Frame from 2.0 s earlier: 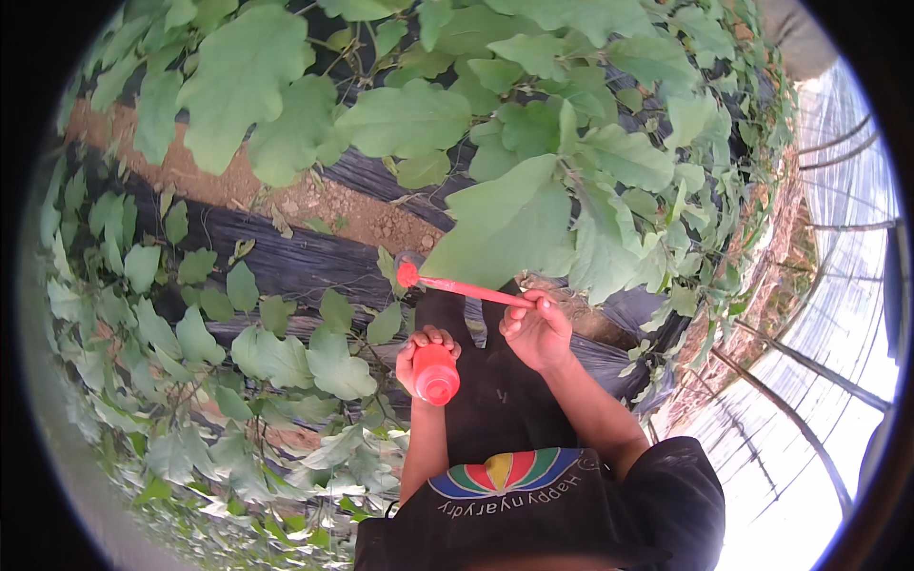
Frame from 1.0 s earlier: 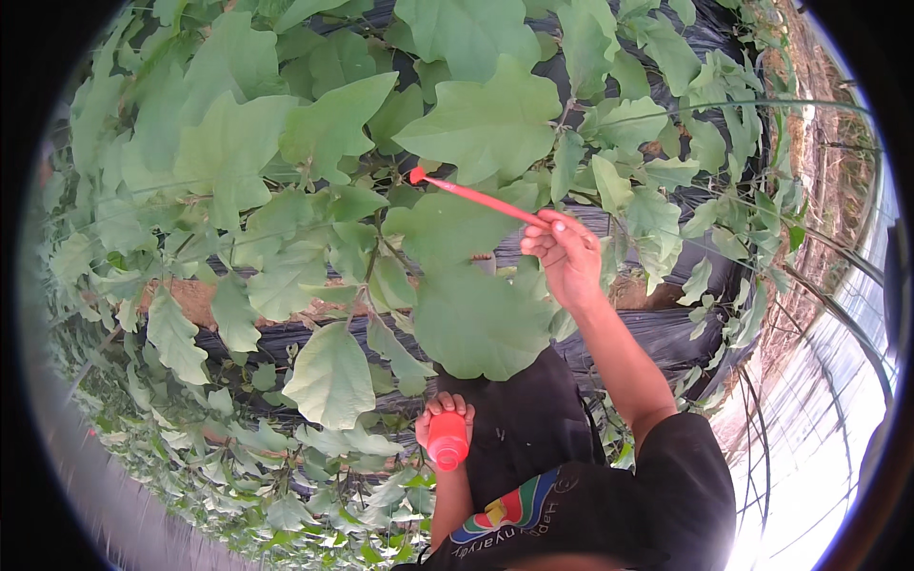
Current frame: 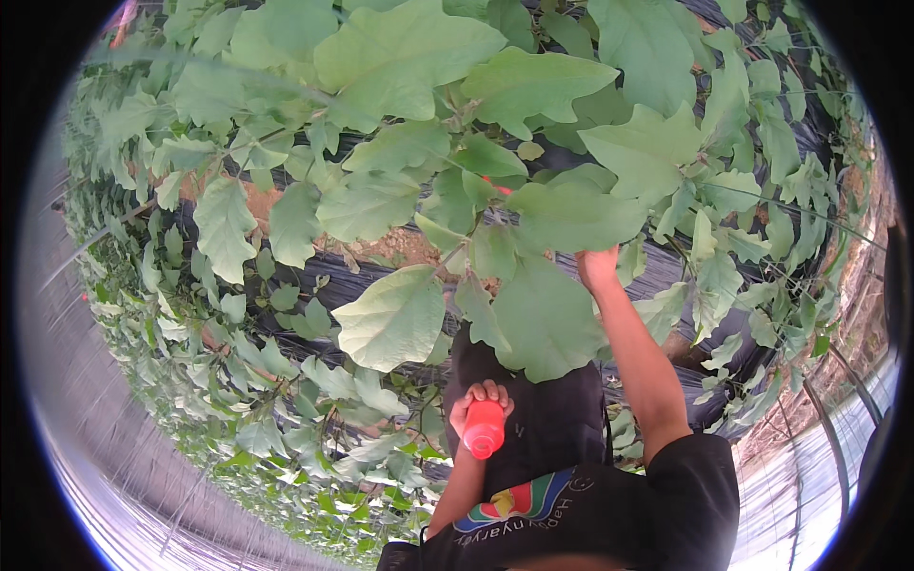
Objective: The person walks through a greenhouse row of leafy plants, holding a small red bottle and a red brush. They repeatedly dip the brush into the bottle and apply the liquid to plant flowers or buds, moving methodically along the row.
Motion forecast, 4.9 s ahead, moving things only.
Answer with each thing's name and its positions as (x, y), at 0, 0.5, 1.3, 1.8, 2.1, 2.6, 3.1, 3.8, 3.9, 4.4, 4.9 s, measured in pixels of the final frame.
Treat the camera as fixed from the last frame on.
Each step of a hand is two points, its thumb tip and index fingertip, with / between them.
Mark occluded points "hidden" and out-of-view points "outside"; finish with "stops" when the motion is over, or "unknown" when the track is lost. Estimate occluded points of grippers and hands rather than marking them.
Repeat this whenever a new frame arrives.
small red bottle: (484, 428) (425, 432) (339, 417) (285, 391) (266, 364) (272, 350) (276, 346) (289, 349) stops
long red brush: (503, 190) (622, 176) (384, 267) (283, 184) (325, 138) (355, 102) (339, 81) hidden hidden hidden hidden
left hand: (468, 396)/(481, 400) (415, 402)/(424, 408) (327, 394)/(329, 397) (273, 373)/(275, 373) (256, 344)/(256, 343) (264, 336)/(265, 334) (265, 340)/(267, 334) (280, 349)/(280, 342) stops
right hand: (586, 225)/(583, 217) (650, 261)/(645, 254) (431, 344)/(412, 329) (324, 231)/(308, 221) (363, 176)/(352, 165) (379, 118)/(380, 112) (353, 72)/(359, 73) (325, 74)/(340, 75) (323, 73)/(338, 70) (316, 71)/(330, 70) (316, 70)/(333, 67)

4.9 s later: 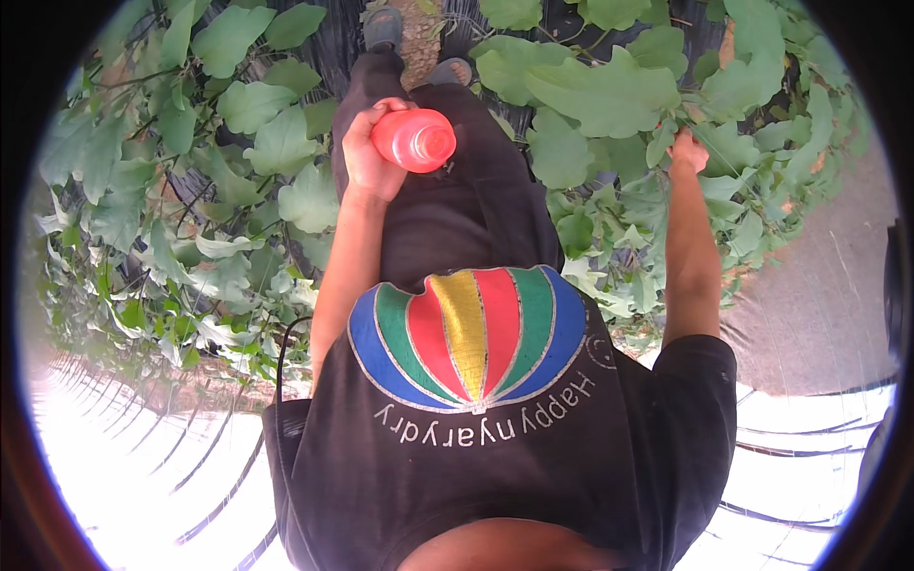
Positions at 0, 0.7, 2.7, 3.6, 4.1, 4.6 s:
small red bottle: (414, 140) (415, 133) (394, 79) hidden hidden hidden
long red brush: hidden hidden (692, 153) (719, 113) hidden hidden
left hand: (378, 109)/(399, 110) (379, 101)/(400, 102) (360, 44)/(382, 44) unknown
right hand: (684, 128)/(678, 134) (680, 133)/(676, 137) (707, 179)/(699, 172) (721, 193)/(716, 168) outside outside

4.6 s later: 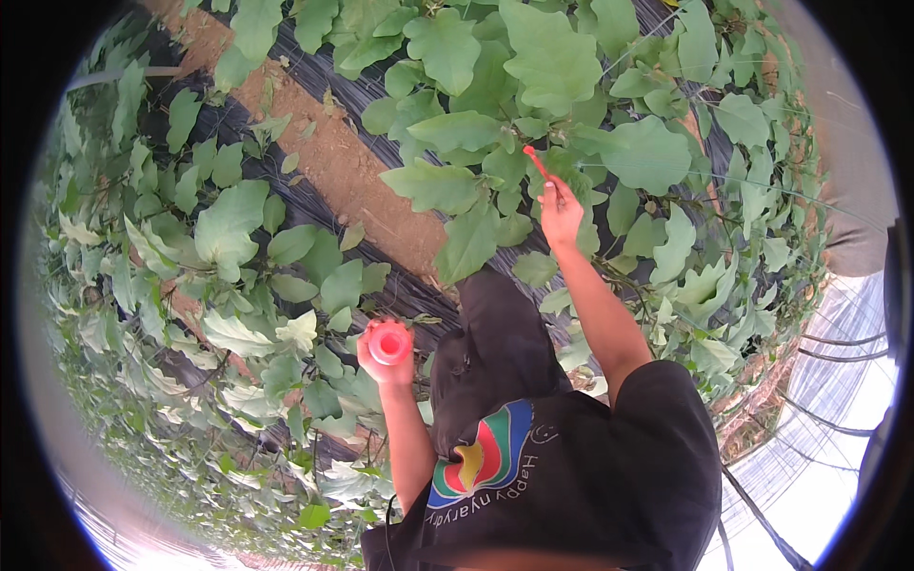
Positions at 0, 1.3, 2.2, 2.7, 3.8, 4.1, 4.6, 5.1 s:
small red bottle: (388, 343) (415, 345) (400, 331) (415, 337) (446, 342) (449, 344) (464, 382) (452, 389)
long red brush: (541, 168) hidden (569, 206) (627, 211) hidden hidden (587, 173) (601, 174)
left hand: (366, 331)/(376, 327) (389, 335)/(398, 332) (378, 318)/(390, 316) (392, 323)/(403, 323) (422, 324)/(433, 324) (425, 325)/(437, 326) (441, 368)/(453, 367) (433, 376)/(442, 373)
right hand: (550, 185)/(549, 179) (532, 132)/(532, 138) (616, 235)/(597, 226) (652, 191)/(639, 207) (522, 148)/(531, 148) (526, 150)/(530, 149) (584, 172)/(584, 171) (639, 183)/(621, 180)

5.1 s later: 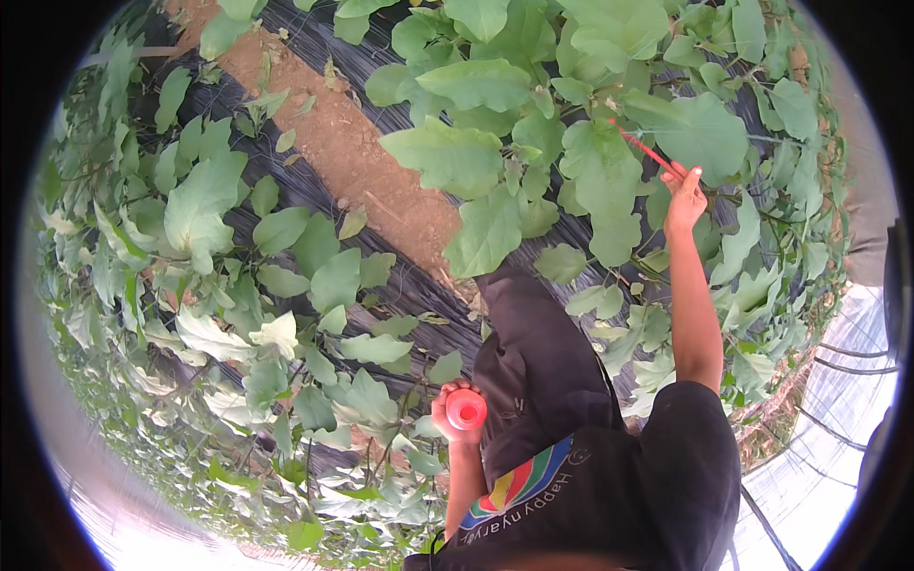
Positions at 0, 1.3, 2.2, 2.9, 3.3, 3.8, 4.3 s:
small red bottle: (464, 410) (359, 342) (205, 232) (235, 227) (287, 264) (297, 307) (257, 310)
long red brush: (651, 154) (617, 137) (662, 222) (633, 161) (611, 123) (600, 96) (630, 131)
left hand: (441, 393)/(453, 390) (341, 314)/(353, 315) (195, 212)/(206, 203) (214, 199)/(237, 189) (262, 232)/(284, 221) (268, 274)/(285, 266) (235, 288)/(250, 273)
right hand: (696, 168)/(673, 163) (633, 167)/(637, 161) (663, 272)/(672, 265) (642, 184)/(643, 180) (621, 143)/(620, 137) (628, 138)/(629, 129) (636, 158)/(631, 146)

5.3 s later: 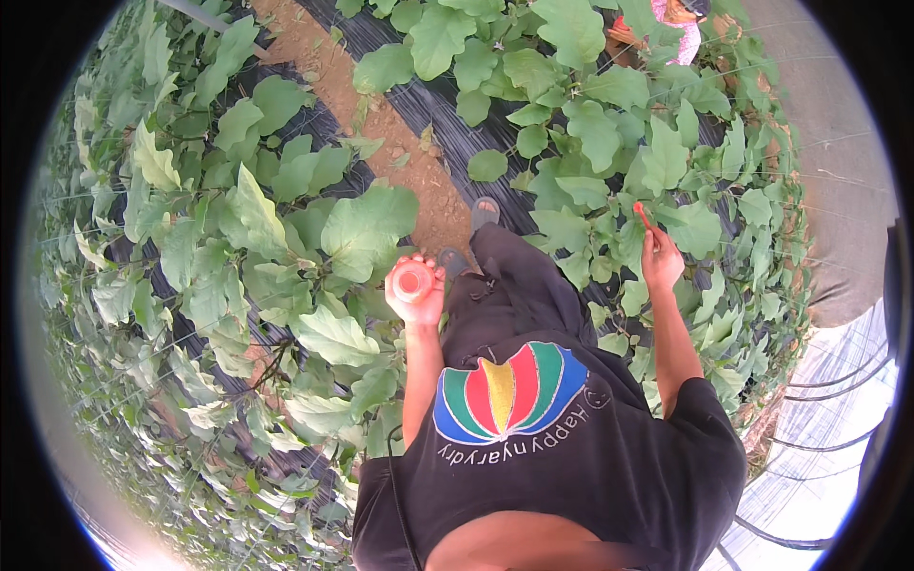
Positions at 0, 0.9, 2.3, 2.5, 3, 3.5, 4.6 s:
small red bottle: (413, 283) (405, 201) (414, 189) (415, 185) (421, 185) (417, 193) (326, 124)
long red brush: (647, 224) (582, 109) (580, 110) (582, 109) (583, 111) (577, 106) (585, 107)
left hand: (391, 269)/(404, 262) (380, 187)/(401, 178) (393, 174)/(410, 168) (393, 171)/(410, 166) (399, 170)/(415, 166) (396, 176)/(411, 170) (316, 115)/(328, 107)
right hand: (650, 232)/(652, 229) (589, 113)/(591, 116) (595, 114)/(587, 119) (598, 112)/(592, 120) (598, 112)/(593, 124) (594, 108)/(586, 115) (603, 117)/(600, 123)

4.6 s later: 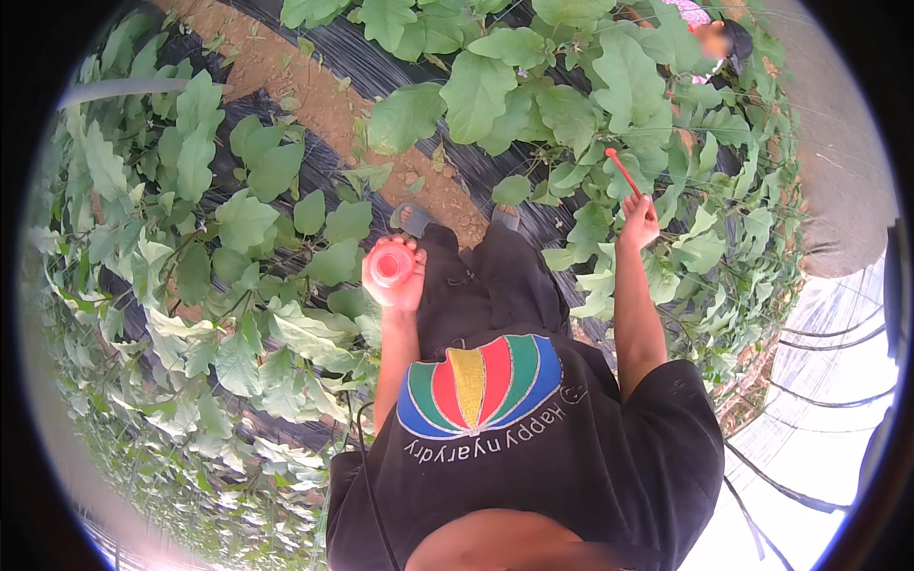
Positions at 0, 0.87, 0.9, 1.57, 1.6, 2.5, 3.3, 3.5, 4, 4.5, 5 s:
small red bottle: (390, 266) (355, 204) (355, 200) (363, 169) (360, 172) (366, 168) (316, 141) (275, 123) (241, 110) (228, 116) (192, 79)
long red brush: (628, 178) (553, 92) (552, 90) (540, 74) (540, 73) (513, 78) (547, 97) (543, 110) (514, 90) (437, 32) outside
left hand: (371, 251)/(384, 244) (330, 189)/(351, 177) (333, 187)/(352, 176) (348, 153)/(365, 143) (342, 159)/(358, 149) (347, 148)/(365, 142) (297, 127)/(314, 119) (260, 110)/(277, 102) (228, 103)/(242, 92) (215, 110)/(228, 98) (184, 75)/(195, 65)
right hand: (646, 196)/(640, 194) (566, 97)/(566, 100) (563, 93)/(563, 96) (562, 74)/(558, 73) (551, 72)/(548, 73) (527, 86)/(533, 89) (554, 101)/(553, 103) (556, 119)/(556, 121) (532, 104)/(535, 106) (457, 41)/(462, 44) outside

